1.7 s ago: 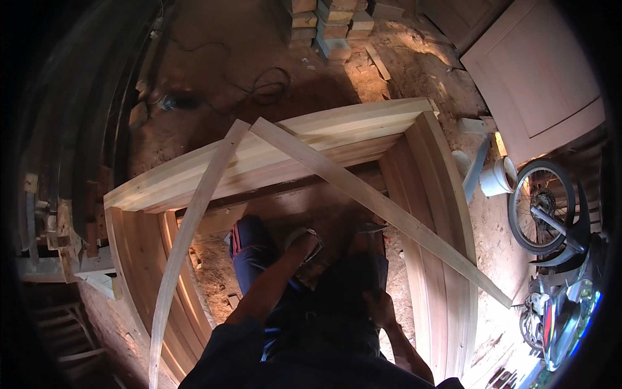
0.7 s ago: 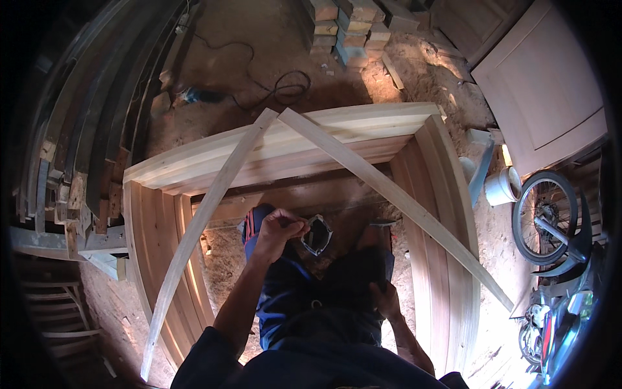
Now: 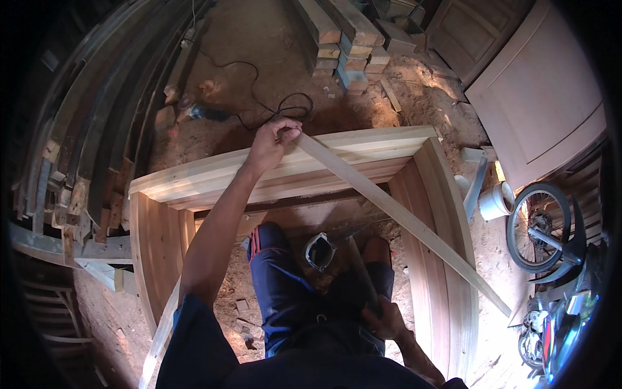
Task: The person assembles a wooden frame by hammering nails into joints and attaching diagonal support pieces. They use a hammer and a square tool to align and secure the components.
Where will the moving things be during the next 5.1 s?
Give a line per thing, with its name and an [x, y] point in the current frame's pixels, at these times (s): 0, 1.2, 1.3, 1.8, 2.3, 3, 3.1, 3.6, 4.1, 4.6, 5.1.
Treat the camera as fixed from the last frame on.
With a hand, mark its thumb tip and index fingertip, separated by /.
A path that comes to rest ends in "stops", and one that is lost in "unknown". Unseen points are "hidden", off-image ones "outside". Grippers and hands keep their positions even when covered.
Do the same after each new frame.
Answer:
hammer with dark handle: [361, 269] [350, 138] [345, 154] [346, 148] [357, 134] [344, 156] [352, 138] [427, 103] [359, 144] [404, 291] [399, 306]
small metal nail: [294, 129] [309, 140] [309, 138] [308, 140] [308, 140] [308, 140] [308, 140] [308, 140] [308, 140] [308, 140] hidden
left hand: [298, 131]/[299, 128] [305, 142]/[307, 140] [305, 143]/[306, 141] [314, 152]/[300, 126] [315, 154]/[299, 125] [281, 133]/[281, 108] [281, 133]/[280, 108] [279, 134]/[277, 108] [277, 132]/[275, 107] [283, 134]/[288, 117] [276, 306]/[277, 301]
right hand: [365, 312]/[369, 304] [369, 208]/[376, 190] [371, 205]/[379, 191] [373, 198]/[382, 181] [384, 195]/[393, 176] [370, 195]/[379, 186] [379, 195]/[387, 184] [389, 194]/[397, 180] [374, 200]/[381, 187] [398, 319]/[403, 316] [396, 328]/[398, 329]

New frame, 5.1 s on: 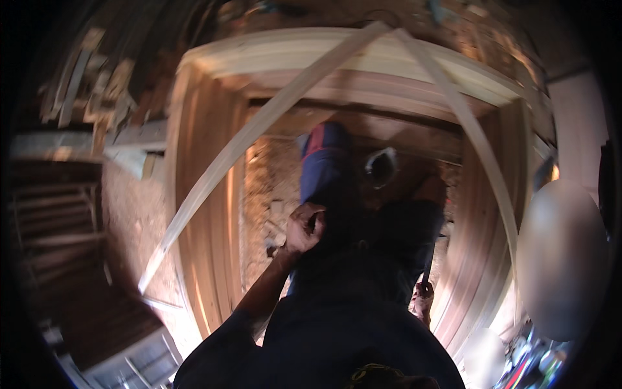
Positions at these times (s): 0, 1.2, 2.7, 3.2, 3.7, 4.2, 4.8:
metal try square with black handle: hidden [322, 179] [343, 166] [358, 139] [363, 134] [405, 161] [448, 127]
left hand: [316, 215]/[319, 210] [282, 263]/[280, 262] [365, 256]/[367, 239] [384, 185]/[397, 164] [408, 151]/[413, 145] [419, 132]/[418, 127] [468, 90]/[466, 89]
right hand: [418, 283]/[419, 285] [354, 211]/[356, 206] [488, 334]/[489, 336] [488, 325]/[478, 327] [496, 332]/[483, 324] [489, 332]/[476, 330] [484, 336]/[469, 336]

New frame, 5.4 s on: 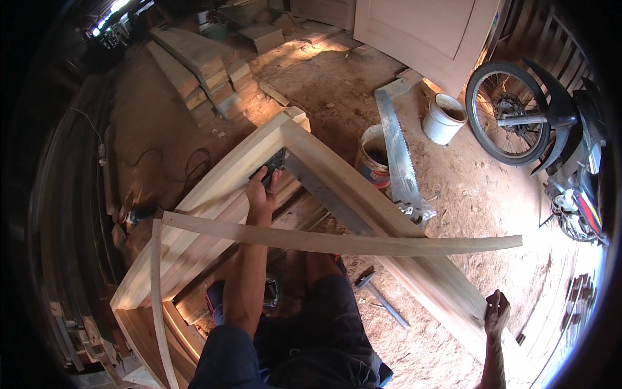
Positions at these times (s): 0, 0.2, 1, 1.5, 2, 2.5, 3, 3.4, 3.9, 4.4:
metal try square with black handle: [313, 185] [312, 186] [324, 317] [138, 317] [106, 269] [115, 268] [118, 268] [118, 269] [123, 254] [310, 249]
left hand: [264, 166]/[265, 166] [264, 166]/[264, 165] [285, 328]/[288, 317] [145, 377]/[143, 355] [120, 273]/[111, 274] [134, 282]/[116, 272] [133, 283]/[124, 272] [133, 283]/[125, 272] [111, 328]/[103, 317] [253, 239]/[253, 235]
right hand: [500, 291]/[489, 302] [500, 290]/[489, 301] [501, 291]/[492, 298] [498, 331]/[513, 318] [499, 331]/[519, 321] [498, 331]/[519, 322] [497, 334]/[518, 325] [496, 335]/[516, 326] [494, 338]/[509, 334] [494, 342]/[509, 338]

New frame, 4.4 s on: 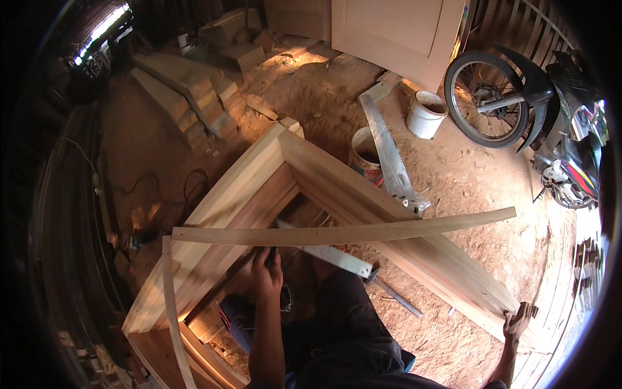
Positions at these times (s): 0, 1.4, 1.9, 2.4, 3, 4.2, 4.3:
metal try square with black handle: [317, 250] [308, 199] [309, 201] [306, 204] stops
left hand: [262, 247]/[261, 243] [263, 179]/[262, 183] [260, 180]/[260, 182] stops
right hand: [507, 312]/[522, 306] [509, 315]/[519, 312] [518, 325]/[533, 323] [525, 341]/[519, 339] [523, 343]/[520, 343] [531, 332]/[531, 332] [531, 334]/[529, 333]

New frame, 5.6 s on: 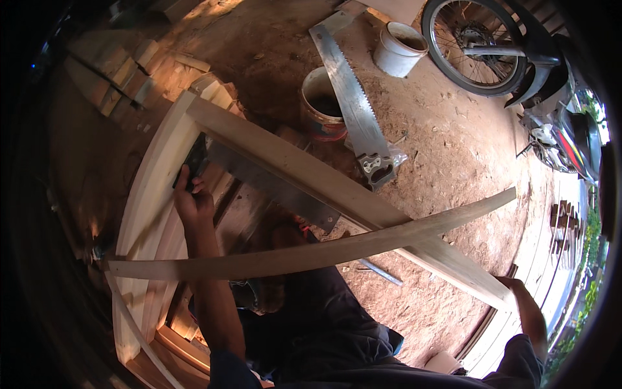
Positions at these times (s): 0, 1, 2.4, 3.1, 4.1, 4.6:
metal try square with black handle: [259, 177] [264, 179] [329, 223] stops
left hand: [183, 166]/[184, 164] [193, 178]/[198, 175] [244, 261]/[242, 260] [240, 261]/[238, 259] [229, 309]/[235, 295] [278, 326]/[275, 317]
right hand: [503, 257]/[507, 261] [498, 267]/[499, 268] [493, 264]/[499, 267] [491, 261]/[497, 264] [490, 253]/[496, 255] [495, 249]/[501, 251]

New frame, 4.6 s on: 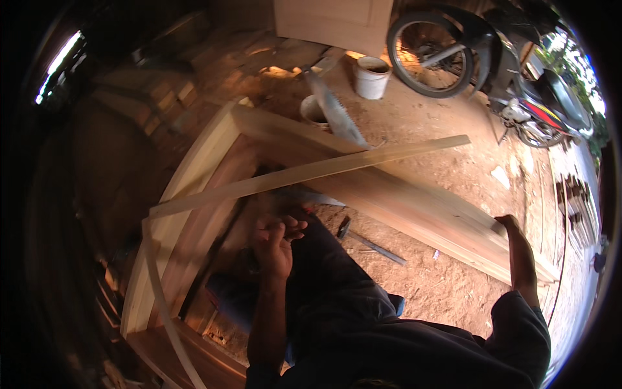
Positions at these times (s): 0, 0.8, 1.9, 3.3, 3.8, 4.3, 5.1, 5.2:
hammer with dark handle: [370, 244] [370, 244] [370, 249] [412, 179] [429, 150] [413, 169] [437, 153] [467, 149]
small metal nail: [296, 228] [366, 153] [367, 153] [375, 155] stops
left hand: [283, 223]/[281, 216] [370, 147]/[367, 149] [372, 152]/[367, 150] [366, 152]/[369, 150] [356, 147]/[359, 143] stops
right hand: [492, 220]/[500, 222] [487, 212]/[488, 210] [386, 267]/[389, 258] [436, 224]/[441, 202] [447, 206]/[453, 183] [442, 216]/[446, 188] [449, 214]/[455, 191] [449, 213]/[456, 188]

